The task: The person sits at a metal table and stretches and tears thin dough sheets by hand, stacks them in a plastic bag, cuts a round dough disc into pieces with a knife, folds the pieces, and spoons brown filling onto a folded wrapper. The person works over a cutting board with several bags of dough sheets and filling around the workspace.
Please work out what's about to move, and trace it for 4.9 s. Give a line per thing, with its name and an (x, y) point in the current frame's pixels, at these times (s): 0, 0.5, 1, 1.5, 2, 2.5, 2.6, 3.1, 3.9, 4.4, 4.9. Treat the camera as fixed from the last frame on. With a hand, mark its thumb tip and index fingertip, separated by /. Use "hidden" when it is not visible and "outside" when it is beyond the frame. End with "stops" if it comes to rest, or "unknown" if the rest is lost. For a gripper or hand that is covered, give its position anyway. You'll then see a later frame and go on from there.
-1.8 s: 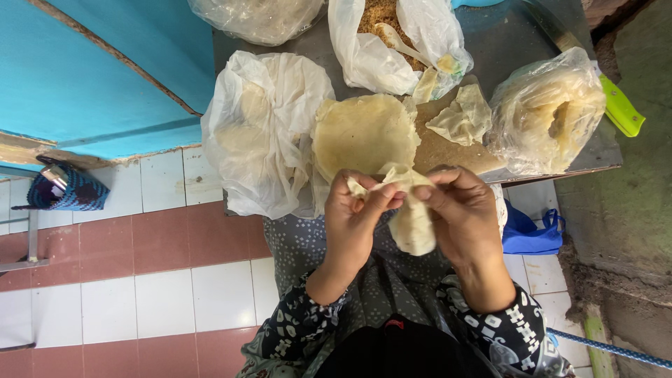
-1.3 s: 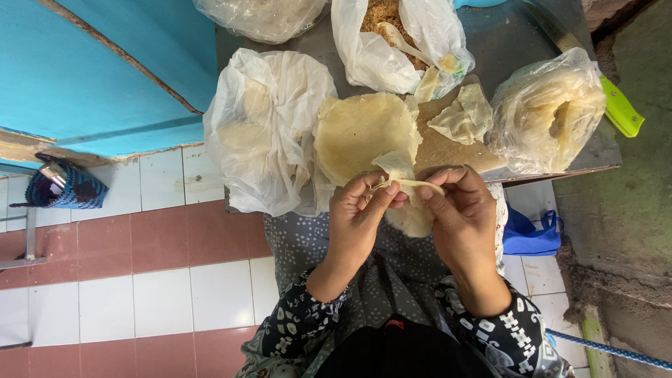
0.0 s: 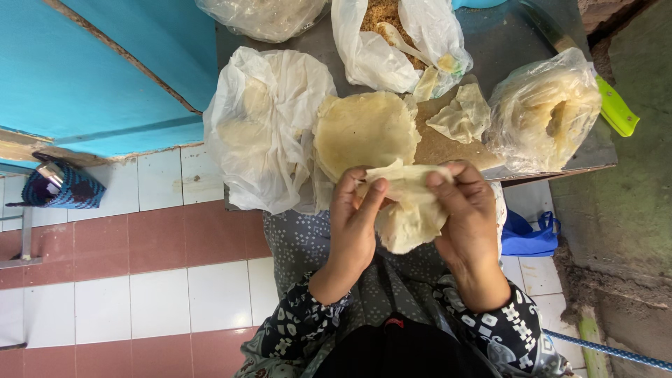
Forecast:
thin dough sheet: (407, 204) (397, 179) (404, 194) (467, 187) (410, 206) (393, 183) (395, 179) (370, 143) (361, 134) stops
crumpled dough scraps: (461, 116) (461, 116) (461, 116) (461, 116) (461, 116) (461, 116) (461, 116) (461, 116) (454, 111) (450, 108) (453, 103)
left hand: (380, 184)/(383, 175) (389, 191)/(383, 162) (358, 187)/(367, 172) (291, 198)/(308, 195) (372, 248)/(381, 237) (359, 194)/(356, 189) (352, 200)/(344, 202) (334, 138)/(325, 139) (446, 64)/(472, 82) (338, 85)/(336, 62) (252, 158)/(251, 146)
right hand: (433, 178)/(436, 172) (454, 168)/(443, 165) (429, 176)/(434, 168) (487, 164)/(484, 155) (416, 191)/(401, 170) (416, 154)/(400, 142) (420, 155)/(409, 144) (394, 107)/(392, 98) (452, 112)/(441, 106) (451, 126)/(455, 107) (441, 89)/(435, 81)

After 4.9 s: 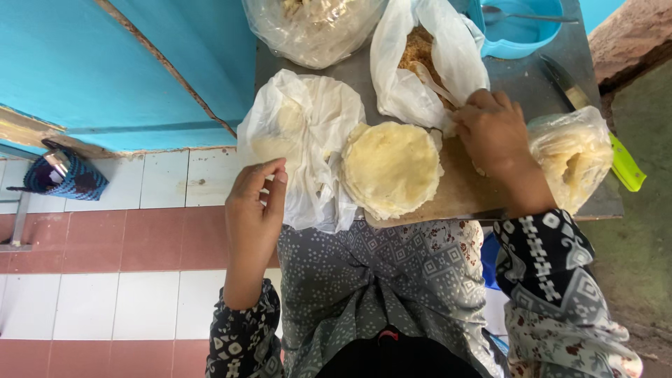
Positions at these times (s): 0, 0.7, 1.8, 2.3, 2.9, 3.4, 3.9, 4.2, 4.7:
thick dough stack with folded top sheet: hidden hidden hidden hidden hidden (305, 145) (319, 131) (322, 137) (476, 99)
white plastic bag of dough sheets: (299, 145) (297, 144) (287, 126) (290, 130) (291, 126) (273, 141) (275, 139) (267, 127) (281, 136)
crumpled dough scraps: (472, 142) (492, 142) (490, 147) stops
left hand: (283, 175)/(283, 162) (289, 198)/(290, 192) (300, 157)/(287, 129) (297, 164)/(294, 163) (325, 160)/(326, 152) (264, 136)/(300, 123) (276, 151)/(298, 142) (265, 125)/(268, 106) (350, 201)/(327, 153)
right hand: (461, 127)/(456, 118) (488, 145)/(489, 138) (325, 152)/(315, 136) (328, 152)/(317, 132) (320, 105)/(316, 93) (321, 164)/(317, 149) (338, 144)/(326, 125) (343, 146)/(325, 119) (486, 114)/(486, 78)

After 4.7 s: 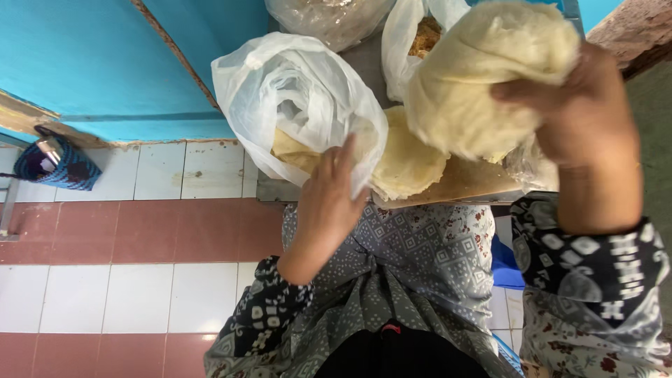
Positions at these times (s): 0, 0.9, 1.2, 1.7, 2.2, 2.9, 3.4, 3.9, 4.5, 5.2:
round stack of dough sheets: (407, 158) (407, 158) (407, 158) (407, 158) (407, 158) (407, 158) (407, 158) (407, 158) (396, 163) (392, 165)
thick dough stack with folded top sheet: (488, 79) hidden hidden (410, 136) (410, 136) (410, 136) (410, 136) (410, 136) (404, 149) (399, 152)
white plastic bag of dough sheets: (299, 110) (282, 109) (304, 104) (313, 107) (299, 111) (298, 117) (289, 105) (292, 103) stops
crumpled dough scraps: (496, 131) (496, 131) (496, 131) (496, 131) (496, 131) (496, 131) (492, 137) (497, 128) (517, 114) (454, 138)
left hand: (361, 181)/(340, 133) (397, 212)/(379, 178) (310, 163)/(304, 148) (265, 169)/(241, 146) (256, 177)/(247, 141) (415, 206)/(430, 185) (382, 133)/(353, 106) (381, 137)/(360, 112) (375, 150)/(354, 125) (374, 154)/(348, 118)
right hand: (496, 94)/(498, 60) (386, 150)/(370, 132) (340, 101)/(337, 90) (275, 164)/(268, 131) (296, 138)/(292, 123) (439, 139)/(445, 133) (486, 158)/(499, 111) (515, 124)/(513, 106) (507, 123)/(510, 105) (452, 146)/(444, 131)

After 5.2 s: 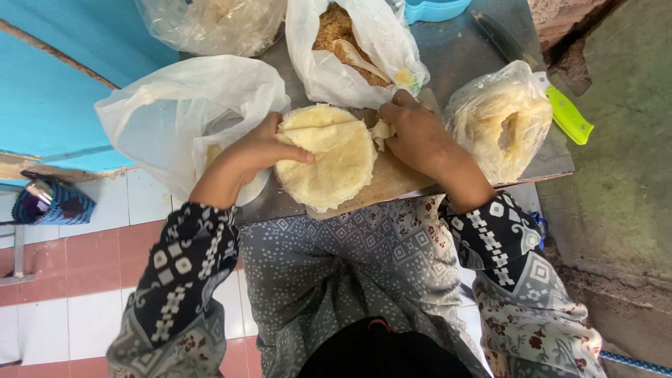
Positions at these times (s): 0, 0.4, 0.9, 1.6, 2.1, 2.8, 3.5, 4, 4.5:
round stack of dough sheets: (328, 168) (327, 167) (342, 171) outside (179, 141) (234, 124) (247, 120) (248, 112) hidden
thick dough stack with folded top sheet: (327, 155) (325, 155) (331, 162) outside (93, 154) (157, 136) (210, 117) (212, 107) (201, 93)
white plastic bag of dough sheets: (194, 121) (194, 121) (194, 121) (247, 129) (214, 206) (222, 133) (221, 136) (218, 129) (214, 102)
left hand: (311, 158)/(287, 121) (312, 157)/(317, 130) (332, 168)/(318, 112) (15, 159)/outside (170, 135)/(163, 60) (177, 141)/(159, 80) (187, 84)/(174, 60) (194, 59)/(183, 65) (209, 121)/(194, 96)
right hand: (391, 136)/(381, 121) (388, 136)/(381, 120) (397, 136)/(385, 121) (235, 110)/(233, 90) (271, 73)/(242, 72) (270, 122)/(253, 67) (258, 84)/(265, 69) (257, 89)/(266, 75) (290, 101)/(294, 73)

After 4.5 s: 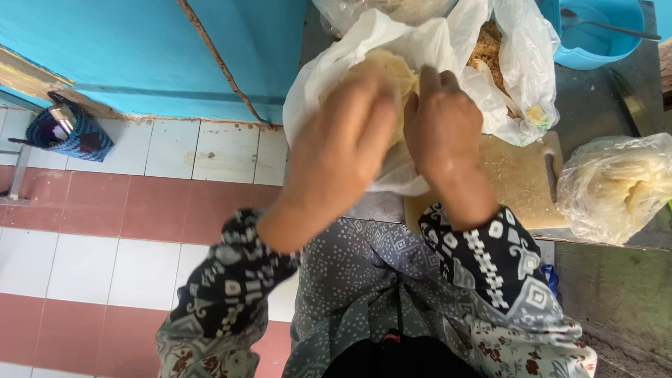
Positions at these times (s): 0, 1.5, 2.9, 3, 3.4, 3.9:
thick dough stack with folded top sheet: (384, 84) (369, 96) (375, 57) (379, 56) (380, 37) (432, 76)
white plastic bag of dough sheets: (352, 89) (361, 115) (355, 104) (356, 103) (355, 95) (351, 101)
left hand: (373, 114)/(380, 86) (283, 136)/(282, 133) (383, 125)/(374, 99) (383, 130)/(374, 103) (388, 138)/(384, 103) (400, 112)/(397, 87)
right hand: (412, 107)/(426, 81) (366, 117)/(371, 97) (380, 59)/(371, 42) (394, 56)/(387, 41) (404, 19)/(395, 1) (435, 44)/(438, 31)

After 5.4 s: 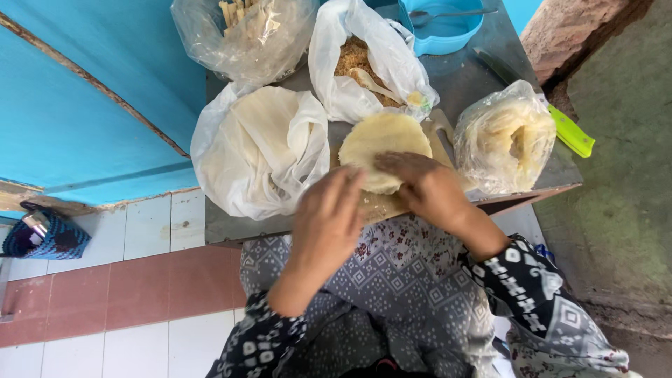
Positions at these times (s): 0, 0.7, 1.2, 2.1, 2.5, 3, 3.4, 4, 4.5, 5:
round stack of dough sheets: (384, 150) (385, 154) (383, 169) stops
knife with lime green handle: (536, 100) (536, 100) (543, 104) (422, 185) (463, 177) (460, 226) (391, 187) (383, 186) (378, 178) (381, 193)
left hand: (360, 208)/(358, 168) (361, 193)/(374, 172) (378, 175)/(385, 149) (349, 189)/(340, 158) (382, 199)/(383, 172) (383, 206)/(381, 196) (293, 170)/(297, 153) (309, 149)/(317, 131) (375, 83)/(363, 36) (383, 90)/(364, 46)
right hand: (402, 184)/(382, 158) (402, 196)/(390, 167) (568, 121)/(568, 105) (453, 235)/(446, 186) (473, 227)/(483, 182) (472, 283)/(488, 239) (419, 222)/(410, 178) (425, 225)/(406, 171) (424, 215)/(401, 168) (427, 241)/(401, 182)

